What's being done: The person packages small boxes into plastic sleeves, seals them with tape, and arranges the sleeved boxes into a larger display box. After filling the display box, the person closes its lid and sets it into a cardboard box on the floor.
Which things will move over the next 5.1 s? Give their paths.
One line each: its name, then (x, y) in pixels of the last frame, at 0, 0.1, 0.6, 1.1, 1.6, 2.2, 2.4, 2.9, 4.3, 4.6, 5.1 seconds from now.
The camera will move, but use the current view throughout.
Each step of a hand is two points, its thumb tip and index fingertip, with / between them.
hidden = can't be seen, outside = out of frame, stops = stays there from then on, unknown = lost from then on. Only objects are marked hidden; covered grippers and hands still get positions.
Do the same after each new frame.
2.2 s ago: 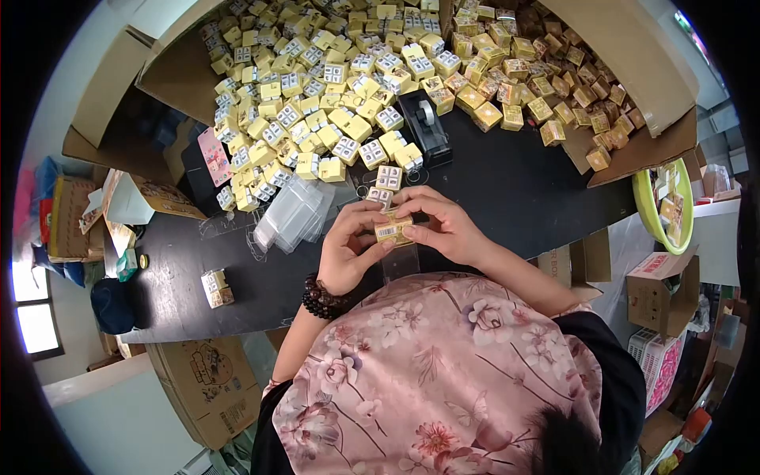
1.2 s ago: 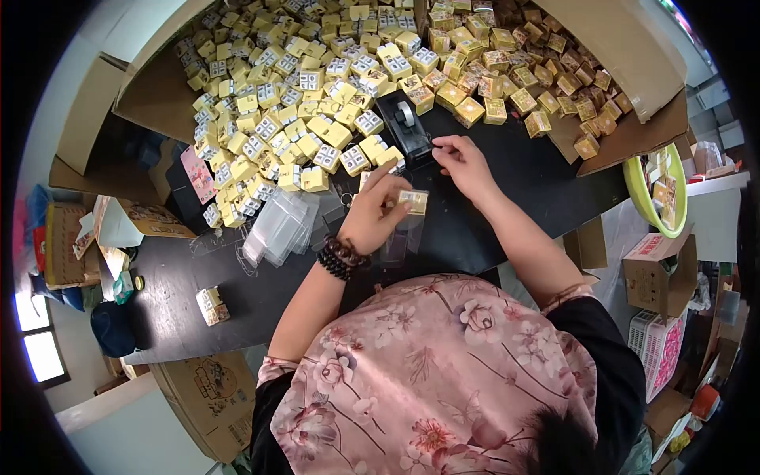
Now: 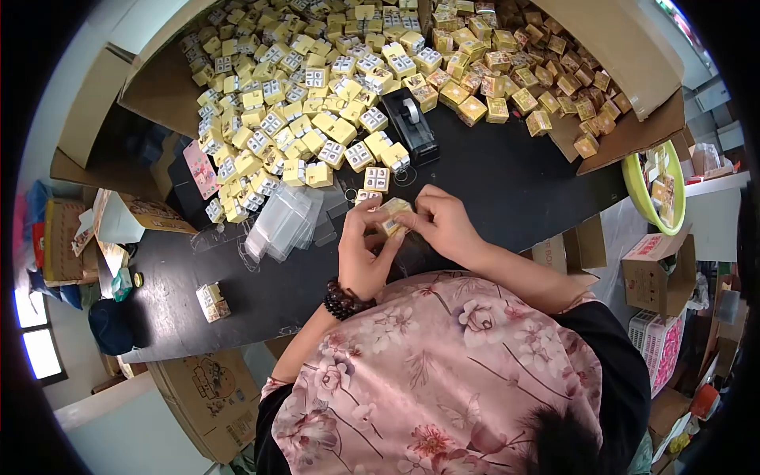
small orange printed box: (394, 217) (371, 237) (321, 273) (355, 243) (372, 252) (399, 279) (401, 274) (403, 278) (421, 193) (404, 183) (335, 286)
clear plastic sleeve: (395, 226) (380, 245) (319, 258) (357, 228) (374, 239) (390, 260) (393, 257) (398, 260) (417, 178) (406, 173) (329, 267)
yellow four-button keychain toy: (376, 179) (376, 179) (377, 179) (358, 222) (374, 232) (386, 251) (389, 250) (395, 251) (414, 170) (408, 168) (324, 258)
left hand: (398, 235)/(385, 215) (378, 250)/(357, 232) (338, 285)/(314, 259) (376, 246)/(347, 203) (386, 265)/(372, 207) (363, 227)/(395, 223) (371, 240)/(395, 230) (389, 270)/(398, 234) (401, 155)/(402, 145) (406, 178)/(396, 149) (326, 269)/(312, 237)
right hand: (401, 218)/(424, 221) (386, 223)/(399, 218) (377, 189)/(360, 169) (376, 232)/(379, 208) (388, 231)/(383, 224) (398, 254)/(386, 224) (397, 253)/(392, 234) (399, 250)/(404, 241) (439, 160)/(437, 164) (424, 175)/(425, 182) (374, 239)/(379, 216)

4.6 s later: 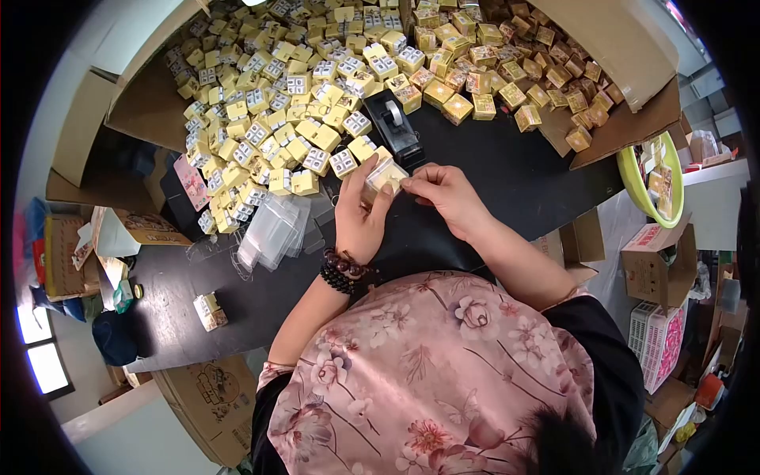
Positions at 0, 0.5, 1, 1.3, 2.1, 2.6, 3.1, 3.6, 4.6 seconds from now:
small orange printed box: (382, 192) (321, 297) (214, 316) stops
clear plastic sleeve: (385, 182) (314, 278) (212, 307) stops
yellow four-button keychain toy: (387, 177) (309, 270) (210, 299) stops
clear plastic sleeve: hidden hidden hidden (272, 237) (356, 255) (380, 254) (366, 226) (339, 223) (349, 222)
small orange printed box: (457, 108) (457, 108) (457, 108) (457, 108) (457, 108) (457, 108) (448, 123) (380, 209) (385, 210)
left hand: (386, 186)/(375, 157) (312, 280)/(299, 248) (254, 247)/(234, 239) (269, 242)/(257, 247) (348, 266)/(342, 255) (378, 278)/(371, 279) (349, 261)/(346, 232) (351, 245)/(341, 215) (353, 253)/(345, 225)
right hand: (404, 182)/(407, 189) (358, 248)/(363, 225) (368, 230)/(357, 203) (378, 226)/(373, 203) (361, 248)/(356, 244) (394, 243)/(383, 212) (442, 138)/(450, 116) (393, 222)/(384, 189) (390, 214)/(396, 178)

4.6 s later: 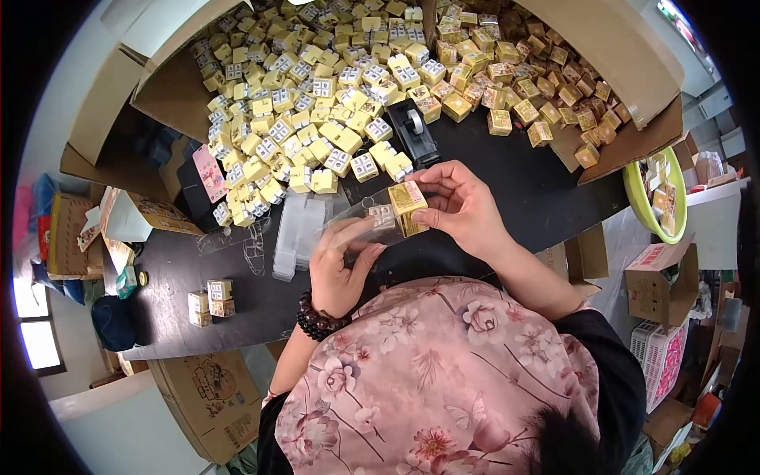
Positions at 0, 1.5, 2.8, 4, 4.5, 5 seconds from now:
clear plastic sleeve: (374, 217) (383, 256) (379, 251) (401, 210) (347, 279) (347, 247)
small orange printed box: (408, 208) (382, 239) (383, 229) (403, 205) (322, 278) (345, 259)
left hand: (374, 248)/(370, 220) (377, 256)/(370, 217) (377, 240)/(375, 217) (396, 229)/(409, 210) (314, 284)/(314, 263) (360, 269)/(333, 248)
right hand: (414, 212)/(421, 179) (393, 245)/(379, 221) (437, 152)/(439, 149) (420, 206)/(420, 217) (385, 237)/(370, 207) (393, 196)/(372, 191)

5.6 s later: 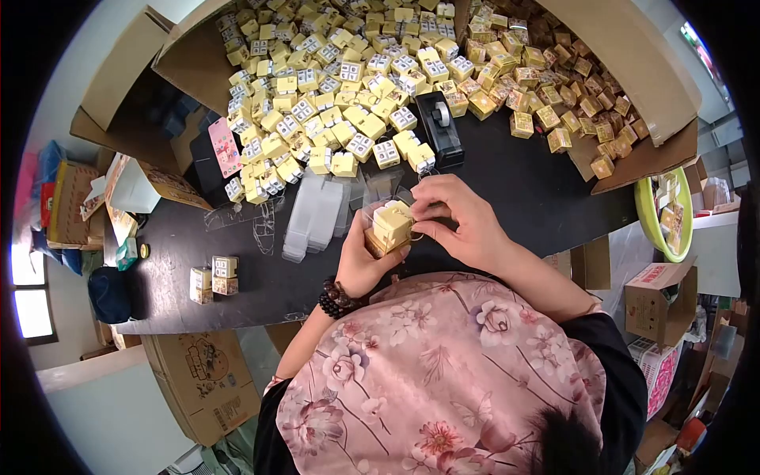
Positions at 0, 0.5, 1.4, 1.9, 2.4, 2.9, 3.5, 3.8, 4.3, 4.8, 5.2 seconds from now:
yellow four-button keychain toy: (393, 221) (403, 228) (416, 240) (417, 236) (438, 171) (432, 168) (393, 230) (240, 262) (226, 259) stops
clear plastic sleeve: (386, 223) (399, 225) (416, 251) (417, 246) (437, 178) (431, 176) (395, 242) (241, 267) (228, 267) stops
small orange printed box: (384, 243) (406, 252) (417, 274) (415, 267) (432, 196) (428, 195) (403, 259) (324, 268) (230, 277) stops
clear plastic sleeve: hidden hidden hidden hidden hidden hidden hidden hidden (314, 219) (381, 234) (421, 232)
left hand: (405, 249)/(384, 206) (416, 261)/(408, 213) (400, 255)/(424, 223) (408, 233)/(423, 217) (432, 148)/(443, 146) (429, 164)/(426, 144) (377, 231)/(400, 222) (252, 266)/(224, 259) (290, 216)/(283, 218) (375, 244)/(369, 227) (418, 253)/(414, 246)
right hand: (418, 223)/(419, 193) (418, 227)/(417, 219) (415, 237)/(420, 227) (426, 233)/(413, 225) (461, 141)/(460, 142) (467, 167)/(461, 171) (403, 230)/(422, 226) (392, 202)/(398, 192) (396, 221)/(400, 212) (396, 227)/(395, 226) (431, 250)/(412, 224)

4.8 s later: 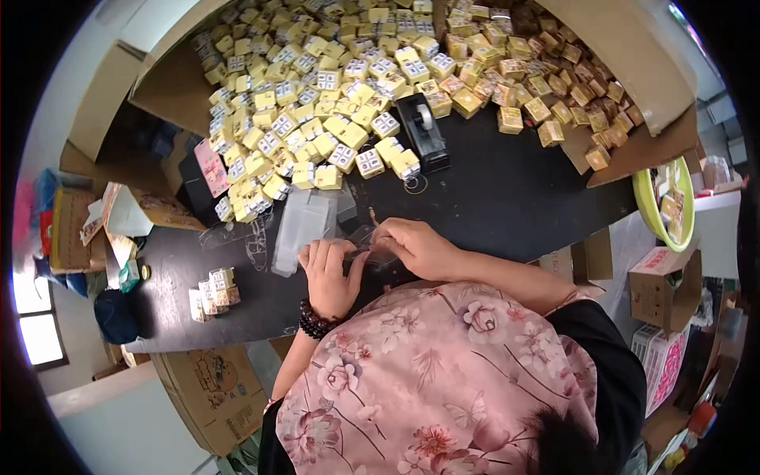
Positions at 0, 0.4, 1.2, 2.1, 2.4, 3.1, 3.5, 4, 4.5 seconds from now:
clear plastic sleeve: (366, 249) (407, 245) (376, 206) (362, 222) (375, 220) (378, 220) (391, 222) (392, 260) (391, 256)
small orange printed box: (509, 120) (509, 120) (415, 224) (419, 204) (418, 202) (401, 206) (398, 202) (390, 242) (391, 242)
left hand: (361, 259)/(353, 243) (403, 267)/(399, 260) (408, 249)/(377, 195) (391, 257)/(360, 208) (372, 247)/(365, 217) (378, 243)/(377, 223) (390, 269)/(398, 241) (389, 255)/(378, 223) (391, 249)/(372, 224)
right hand: (379, 242)/(379, 240) (417, 262)/(397, 235) (423, 246)/(412, 198) (420, 219)/(425, 179) (426, 211)/(418, 178) (413, 218)/(404, 196) (415, 209)/(419, 181) (400, 244)/(395, 229) (402, 230)/(394, 226)

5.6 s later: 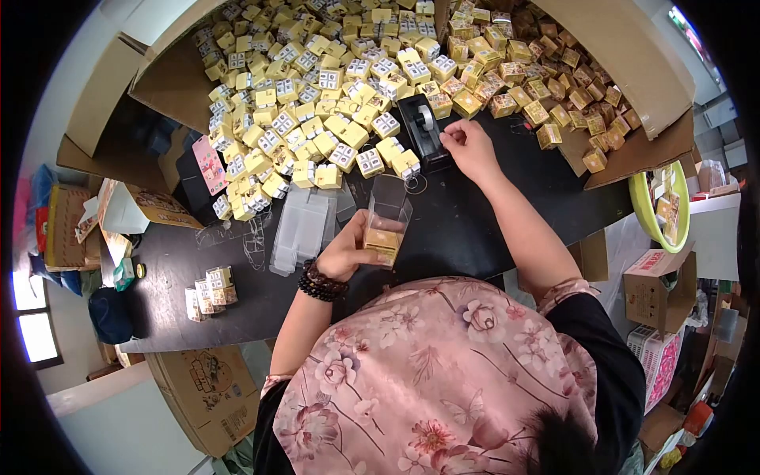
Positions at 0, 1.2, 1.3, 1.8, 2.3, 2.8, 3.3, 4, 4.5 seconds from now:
clear plastic sleeve: (386, 226) (380, 216) (374, 219) (386, 236) (396, 260) (402, 260) (408, 260) (421, 191) (416, 188)
small orange printed box: (381, 246) (358, 223) (364, 238) (381, 255) (404, 282) (404, 282) (407, 279) (418, 207) (414, 205)
yellow four-button keychain toy: (406, 165) (384, 216) (377, 217) (390, 236) (395, 255) (401, 248) (409, 252) (423, 183) (418, 179)
left hand: (384, 257)/(385, 221) (362, 240)/(351, 194) (374, 243)/(354, 195) (401, 267)/(385, 212) (370, 237)/(404, 225) (403, 266)/(408, 224) (406, 251)/(414, 224) (418, 160)/(428, 152) (410, 164)/(416, 146)
right hand: (438, 143)/(443, 137) (395, 211)/(394, 200) (401, 216)/(400, 209) (401, 233)/(400, 224) (407, 257)/(398, 233) (403, 243)/(408, 236) (416, 234)/(402, 231) (447, 148)/(446, 150) (448, 174)/(446, 174)

